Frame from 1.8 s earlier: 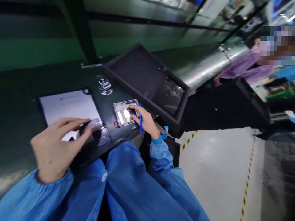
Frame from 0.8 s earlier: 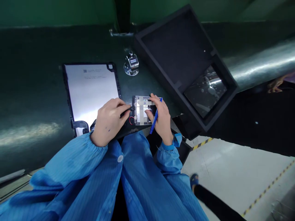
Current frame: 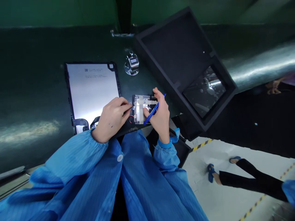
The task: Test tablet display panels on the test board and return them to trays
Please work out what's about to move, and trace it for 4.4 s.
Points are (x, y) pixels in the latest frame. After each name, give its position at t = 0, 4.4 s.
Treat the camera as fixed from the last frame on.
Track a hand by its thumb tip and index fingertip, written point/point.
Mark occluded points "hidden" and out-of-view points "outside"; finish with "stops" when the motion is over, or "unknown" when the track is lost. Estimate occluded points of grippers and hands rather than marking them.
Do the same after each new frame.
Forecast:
blue marker pen: (154, 109) (164, 115)
right hand: (145, 106)/(152, 91) (153, 100)/(153, 97)

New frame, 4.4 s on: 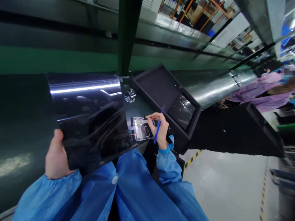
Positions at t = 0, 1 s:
blue marker pen: (158, 129) (137, 136)
right hand: (148, 118)/(148, 116) (118, 132)/(142, 105)

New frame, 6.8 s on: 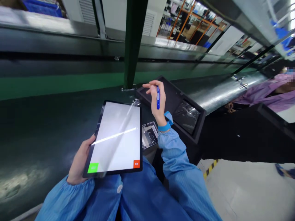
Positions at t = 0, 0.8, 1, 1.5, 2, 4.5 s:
tablet display panel: (116, 139) (115, 133) (113, 131) (109, 128) (113, 129) hidden
blue marker pen: (158, 98) (155, 141) (157, 134) (133, 140) (126, 144) (138, 138)
right hand: (150, 86)/(149, 86) (144, 129)/(139, 126) (150, 125)/(147, 124) (118, 148)/(116, 129) (114, 142)/(112, 138) (129, 139)/(137, 135)

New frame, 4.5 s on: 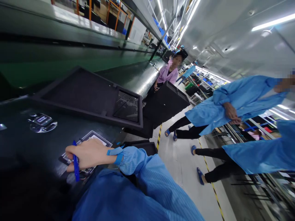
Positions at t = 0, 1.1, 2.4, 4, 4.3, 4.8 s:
blue marker pen: (76, 161) (56, 127) (139, 123) hidden hidden (89, 175)
right hand: (58, 175)/(73, 158) (32, 125)/(27, 117) (138, 119)/(141, 113) unknown

